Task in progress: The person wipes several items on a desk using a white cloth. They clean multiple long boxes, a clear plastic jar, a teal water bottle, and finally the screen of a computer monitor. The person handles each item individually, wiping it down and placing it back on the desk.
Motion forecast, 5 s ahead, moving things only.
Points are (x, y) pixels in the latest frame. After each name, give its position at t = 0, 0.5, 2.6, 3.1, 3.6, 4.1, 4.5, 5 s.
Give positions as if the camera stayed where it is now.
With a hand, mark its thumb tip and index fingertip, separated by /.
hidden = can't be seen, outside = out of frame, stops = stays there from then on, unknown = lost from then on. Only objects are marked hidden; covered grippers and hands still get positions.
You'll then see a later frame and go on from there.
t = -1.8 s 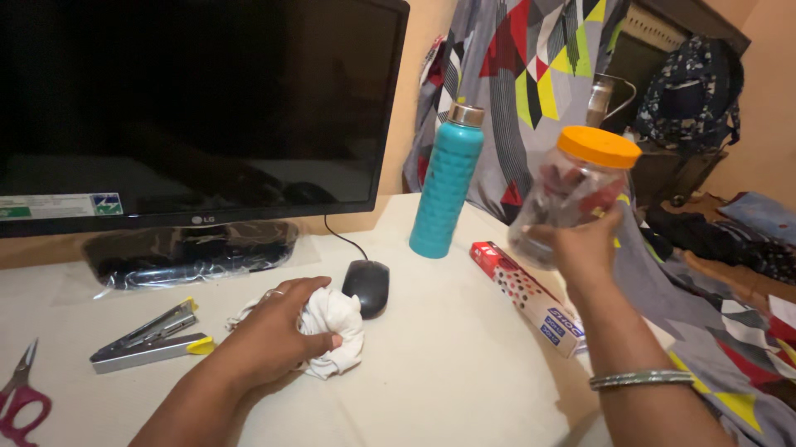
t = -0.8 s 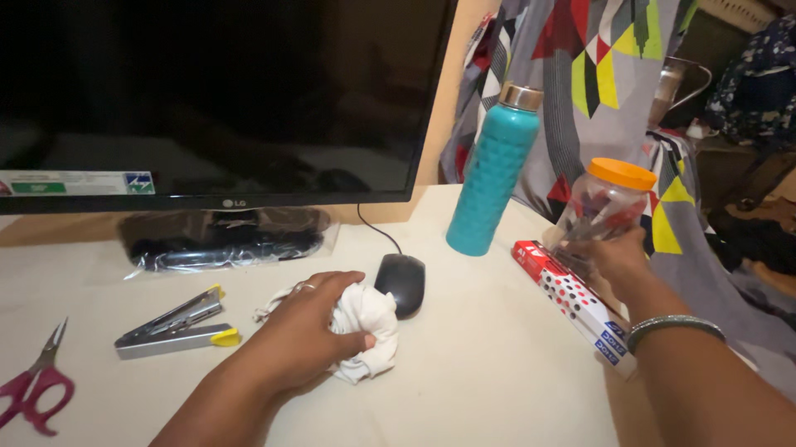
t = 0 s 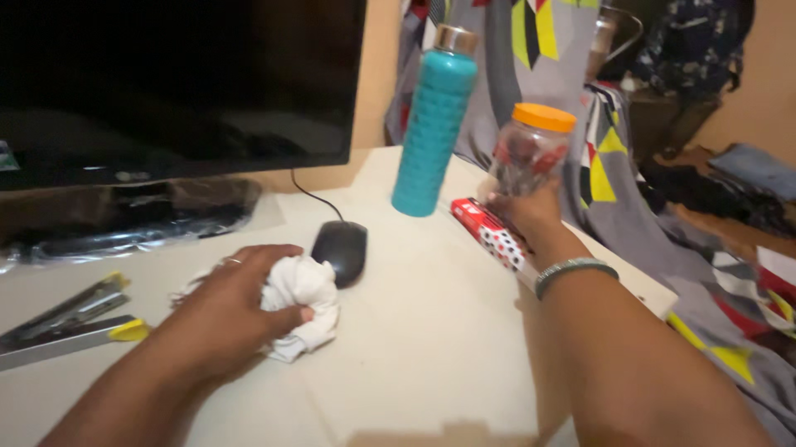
clear plastic jar with orange lid: (527, 156) (540, 159) (552, 161) (544, 163) stops
teal water bottle with steel cap: (434, 124) (434, 124) (434, 124) (434, 124) (434, 124) (453, 111) (426, 142) (232, 158)
white cloth: (298, 304) (306, 299) hidden hidden hidden (322, 309) (309, 282) (117, 213)
right hand: (491, 197)/(540, 166) (496, 195)/(547, 165) (486, 191)/(544, 172) (501, 169)/(558, 128) (390, 167)/(480, 144) (408, 176)/(468, 158) (383, 199)/(441, 169) (172, 263)/(260, 170)

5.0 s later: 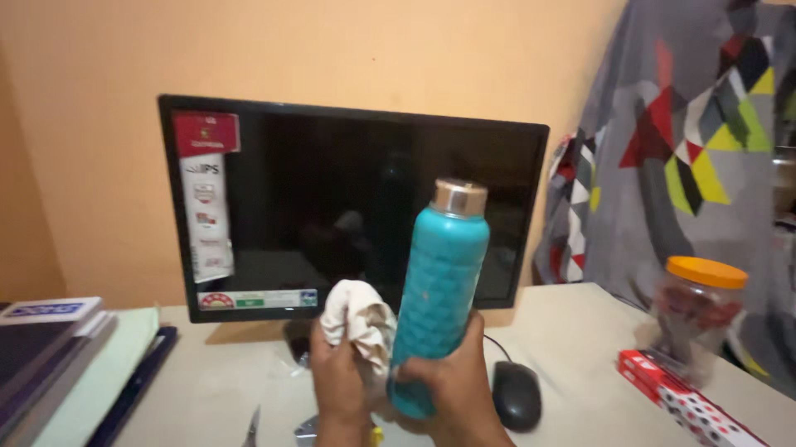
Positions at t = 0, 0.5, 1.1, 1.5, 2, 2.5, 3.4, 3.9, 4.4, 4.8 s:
teal water bottle with steel cap: (438, 298) (435, 301) (393, 354) (397, 343) (378, 348) (387, 357) (323, 403) (382, 373) (442, 340) (478, 315)
white cloth: (361, 325) (416, 326) (343, 310) (388, 299) (331, 304) (335, 289) (247, 283) (307, 265) (380, 314) (450, 334)
left hand: (349, 316)/(348, 300) (454, 339)/(380, 282) (366, 299)/(368, 273) (430, 329)/(341, 247) (351, 301)/(354, 281) (371, 288)/(333, 252) (215, 280)/(288, 260) (313, 270)/(364, 286) (351, 300)/(393, 296) (476, 381)/(418, 292)
right hand: (404, 366)/(448, 303) (407, 342)/(442, 302) (427, 435)/(378, 362) (369, 406)/(390, 310) (404, 418)/(375, 345) (392, 398)/(371, 337) outside/(324, 400) (388, 410)/(367, 338) (423, 351)/(440, 303) (477, 320)/(474, 289)

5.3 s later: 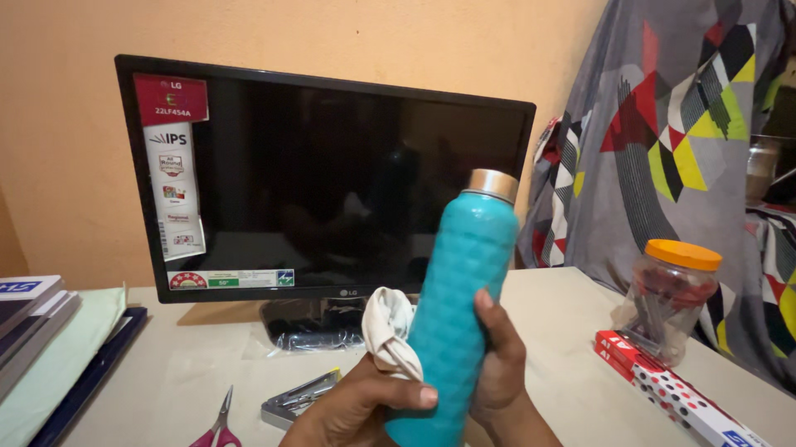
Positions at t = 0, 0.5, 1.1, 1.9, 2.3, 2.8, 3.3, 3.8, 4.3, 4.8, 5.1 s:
teal water bottle with steel cap: (455, 310) (485, 286) (469, 294) (463, 293) (445, 300) (433, 296) (403, 281) (428, 273) (420, 276) (429, 272) (420, 272)
white cloth: (391, 333) (437, 328) (406, 334) (389, 342) (357, 343) (351, 345) (336, 342) (398, 421) (340, 354) (397, 419) (355, 350)
left hand: (433, 392)/(429, 331) (467, 405)/(410, 291) (463, 412)/(440, 321) (447, 386)/(423, 315) (345, 316)/(381, 315) (366, 323)/(391, 329) (348, 323)/(379, 336) (371, 331)/(390, 337) (362, 340)/(368, 342) (369, 331)/(389, 335) (370, 342)/(376, 348)
right hand: (482, 293)/(435, 288) (491, 283)/(474, 274) (465, 288)/(464, 271) (424, 306)/(458, 283) (405, 328)/(459, 265) (388, 328)/(454, 265) (370, 361)/(407, 282) (383, 344)/(440, 275) (370, 339)/(434, 278) (383, 338)/(440, 277) (376, 343)/(437, 276)

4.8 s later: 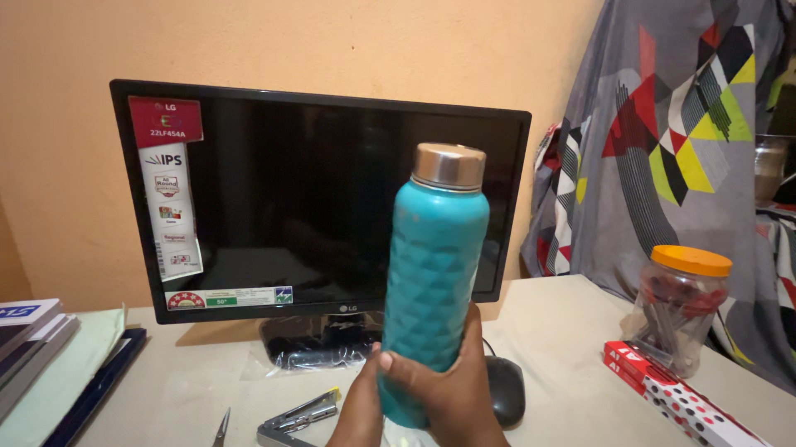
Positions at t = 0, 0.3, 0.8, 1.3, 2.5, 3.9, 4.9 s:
teal water bottle with steel cap: (430, 286) (422, 285) (435, 289) (454, 274) (343, 306) (410, 319) (437, 318)
white cloth: (403, 436) (358, 365) (401, 435) (413, 416) hidden (462, 333) (491, 318)
left hand: (373, 346)/(393, 349) (373, 358)/(380, 363) (355, 347)/(382, 357) (377, 341)/(392, 363) (364, 324)/(343, 301) (394, 338)/(391, 316) (440, 340)/(416, 297)
right hand: (386, 353)/(441, 290) (379, 359)/(439, 289) (384, 350)/(446, 295) (401, 333)/(462, 280) (390, 363)/(392, 360) (471, 300)/(460, 286) (504, 301)/(488, 285)

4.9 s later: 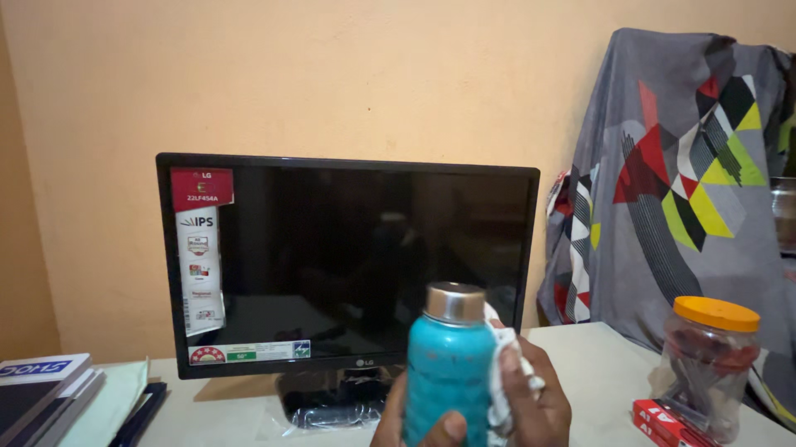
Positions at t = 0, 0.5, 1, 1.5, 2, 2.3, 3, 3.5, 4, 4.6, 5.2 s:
teal water bottle with steel cap: (449, 375) (447, 375) (454, 379) (421, 363) (435, 371) (429, 372) (433, 380) (443, 337) (442, 382) (435, 382) (473, 394)
white cloth: (502, 375) (503, 365) (516, 368) (471, 342) (493, 360) (490, 338) (490, 363) (438, 355) (492, 374) (479, 354) (535, 357)
left hand: (452, 401)/(428, 352) (433, 396)/(426, 357) (466, 403)/(443, 348) (454, 386)/(417, 337) (471, 407)/(434, 345) (464, 395)/(417, 342) (458, 398)/(411, 353) (459, 406)/(414, 354) (456, 399)/(410, 352) (467, 397)/(418, 351) (479, 402)/(429, 353)
right hand: (515, 358)/(499, 339) (505, 354)/(501, 328) (514, 356)/(507, 338) (444, 348)/(461, 320) (488, 317)/(468, 306) (454, 338)/(478, 308) (484, 350)/(487, 341) (400, 393)/(415, 387) (497, 340)/(474, 329) (456, 383)/(462, 374) (539, 313)/(497, 301)

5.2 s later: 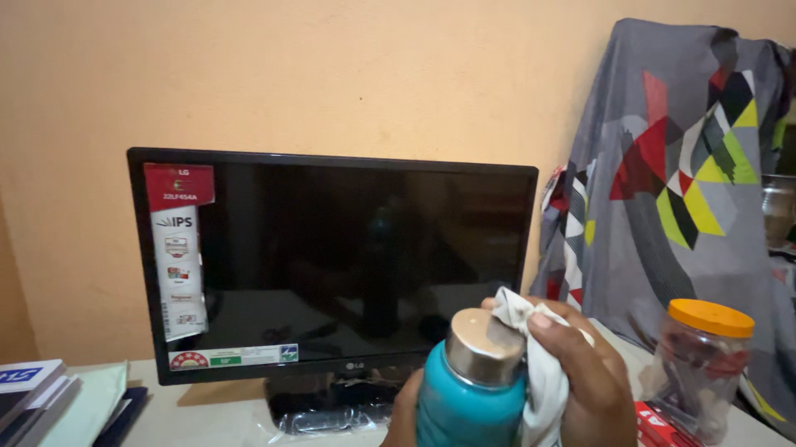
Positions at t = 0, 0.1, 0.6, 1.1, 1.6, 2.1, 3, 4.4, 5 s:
teal water bottle with steel cap: (470, 395) (478, 398) (462, 392) (437, 402) (428, 386) (427, 425) (451, 402) (444, 417) (600, 341)
white cloth: (540, 366) (547, 369) (523, 386) (459, 333) (486, 419) outside outside outside outside
left hand: (477, 404)/(425, 352) (478, 405)/(427, 352) (479, 416)/(433, 354) (483, 418)/(428, 349) (485, 429)/(414, 348) (495, 434)/(422, 353) outside outside outside
right hand: (545, 320)/(500, 304) (546, 320)/(503, 307) (522, 348)/(491, 322) (442, 322)/(419, 314) (440, 295)/(440, 304) (415, 291)/(434, 299) outside outside (547, 406)/(622, 375)

